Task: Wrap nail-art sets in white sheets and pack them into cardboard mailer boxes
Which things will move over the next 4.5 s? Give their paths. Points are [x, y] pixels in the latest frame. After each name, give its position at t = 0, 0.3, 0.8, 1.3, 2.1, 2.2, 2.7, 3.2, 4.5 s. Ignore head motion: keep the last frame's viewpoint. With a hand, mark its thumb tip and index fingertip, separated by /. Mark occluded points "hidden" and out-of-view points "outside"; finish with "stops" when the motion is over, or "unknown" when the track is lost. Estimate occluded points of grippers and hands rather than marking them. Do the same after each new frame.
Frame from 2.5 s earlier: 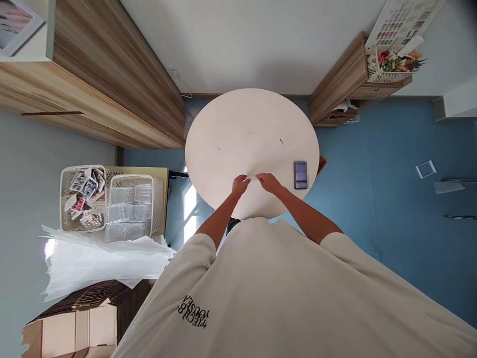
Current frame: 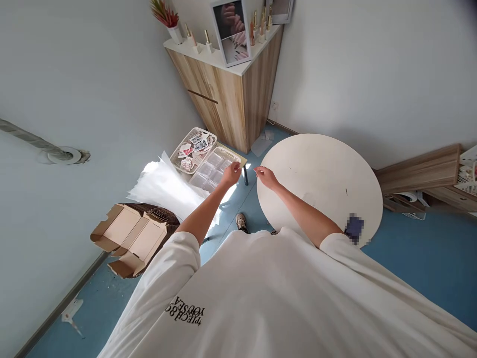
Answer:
pink nail-art set card: [187, 164] [187, 164] [187, 162] [187, 159] [278, 174] [287, 181] [308, 207] [302, 210] [307, 204]
left hand: [240, 170]/[242, 165] [211, 165]/[212, 159] [190, 166]/[186, 163] [193, 158]/[185, 150] [270, 173]/[271, 174] [280, 181]/[281, 181] [299, 207]/[300, 202] [298, 213]/[297, 205] [305, 199]/[305, 195]
right hand: [257, 170]/[253, 171] [229, 164]/[227, 166] [204, 164]/[202, 165] [207, 162]/[206, 162] [283, 172]/[281, 175] [293, 181]/[291, 182] [316, 210]/[315, 210] [310, 214]/[308, 213] [321, 201]/[317, 199]

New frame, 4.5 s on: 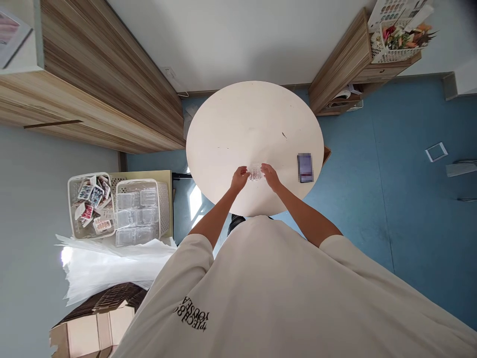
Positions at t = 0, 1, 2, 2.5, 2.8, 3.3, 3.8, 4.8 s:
white wrapping sheet: [116, 265] [116, 265] [116, 265] [116, 265] [116, 265] [116, 265] [120, 258] [177, 193]
left hand: [249, 173]/[248, 167] [244, 194]/[251, 189] [243, 191]/[244, 182] [233, 200]/[232, 190] [218, 205]/[217, 194] [141, 249]/[140, 236] [133, 275]/[127, 266] [182, 211]/[178, 199]
right hand: [261, 167]/[260, 165] [263, 190]/[256, 188] [269, 186]/[262, 184] [254, 186]/[247, 186] [234, 190]/[227, 191] [163, 236]/[161, 236] [136, 263]/[140, 260] [209, 181]/[211, 180]

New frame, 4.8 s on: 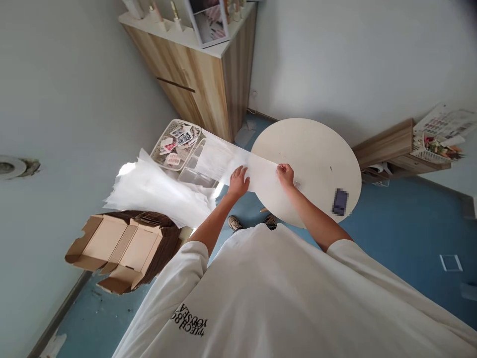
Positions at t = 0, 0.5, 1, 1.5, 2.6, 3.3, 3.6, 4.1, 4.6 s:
clear plastic case: hidden hidden hidden hidden [292, 175] [299, 186] stops
pink nail-art set card: hidden hidden hidden hidden [292, 175] [299, 186] [300, 185] [300, 183] hidden
white wrapping sheet: [240, 167] [281, 180] [289, 180] [292, 169] [305, 169] stops
left hand: [248, 178]/[248, 168] [284, 180]/[283, 172] [286, 189]/[283, 181] [287, 183]/[286, 175] [289, 182]/[289, 171] [297, 191]/[298, 181] [298, 188]/[298, 178] [292, 199]/[292, 192] [292, 179]/[291, 181]
right hand: [278, 167]/[278, 167] [317, 178]/[316, 179] [318, 183]/[314, 180] [310, 195]/[308, 183] [303, 202]/[303, 191] [306, 204]/[302, 200] [306, 203]/[302, 201] [308, 198]/[305, 197] [309, 189]/[304, 189]

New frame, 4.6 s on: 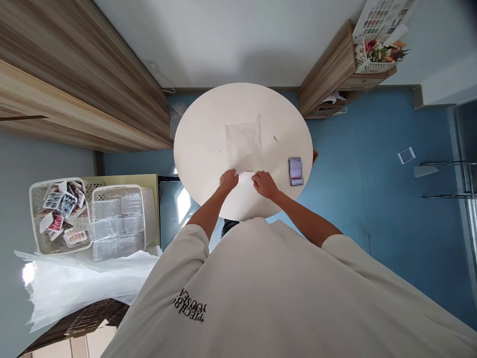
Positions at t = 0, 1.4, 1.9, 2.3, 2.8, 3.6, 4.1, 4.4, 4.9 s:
white wrapping sheet: [244, 154] [244, 150] [240, 162] [240, 165] [243, 165] [243, 166] [244, 173] stops
left hand: [237, 175]/[237, 176] [243, 181]/[246, 172] [242, 191]/[245, 187] [239, 187]/[239, 184] [235, 188]/[236, 174] [241, 190]/[242, 177] [241, 183]/[240, 178] [241, 190]/[247, 180] [245, 187]/[250, 175]
right hand: [256, 181]/[252, 181] [254, 178]/[247, 175] [252, 190]/[246, 187] [251, 185]/[246, 183] [249, 181]/[245, 177] [250, 189]/[246, 177] [248, 183]/[247, 180] [251, 179]/[250, 170] [257, 177]/[262, 176]

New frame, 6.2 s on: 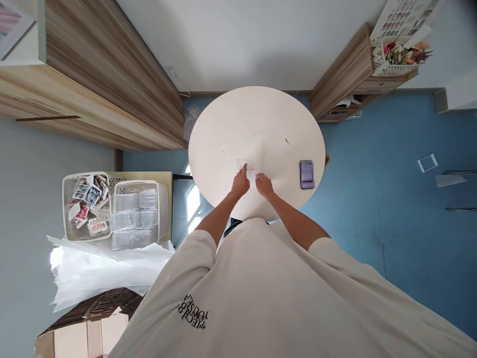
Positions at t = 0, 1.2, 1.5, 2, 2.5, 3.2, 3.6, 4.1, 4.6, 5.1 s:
white wrapping sheet: [250, 172] [254, 167] [256, 167] [257, 165] [257, 166] [256, 168] [254, 174] [252, 171] [254, 169] [232, 167]
left hand: [246, 180]/[246, 165] [252, 181]/[251, 177] [256, 182]/[255, 178] [251, 191]/[256, 180] [246, 192]/[254, 183] [251, 185]/[256, 172] [252, 185]/[253, 179] [249, 181]/[247, 172] [250, 187]/[249, 173] [218, 187]/[218, 174]

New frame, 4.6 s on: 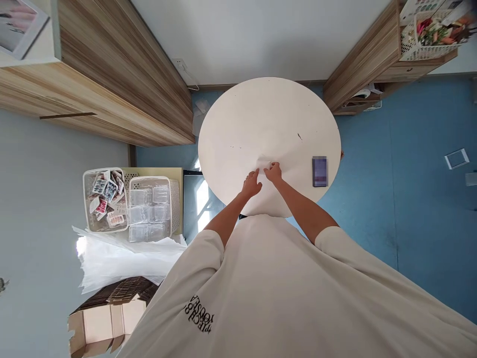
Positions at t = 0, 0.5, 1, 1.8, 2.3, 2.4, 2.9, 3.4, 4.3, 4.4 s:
white wrapping sheet: [263, 165] [242, 164] [223, 153] stops
clear plastic case: hidden hidden hidden hidden hidden hidden hidden [133, 217] [208, 183] [223, 179]
left hand: [259, 184]/[258, 169] [227, 183]/[227, 170] [221, 190]/[223, 172] [227, 197]/[229, 184] [236, 221]/[235, 209] [230, 225]/[228, 212] [156, 234]/[152, 222] [139, 221]/[131, 216] [208, 192]/[196, 176] [221, 190]/[214, 175]
right hand: [265, 169]/[268, 164] [247, 165]/[247, 165] [228, 156]/[229, 155] [242, 171]/[239, 171] [247, 196]/[245, 197] [241, 200]/[238, 200] [186, 210]/[185, 210] [161, 214]/[160, 215] [215, 184]/[215, 178] [230, 181]/[229, 174]

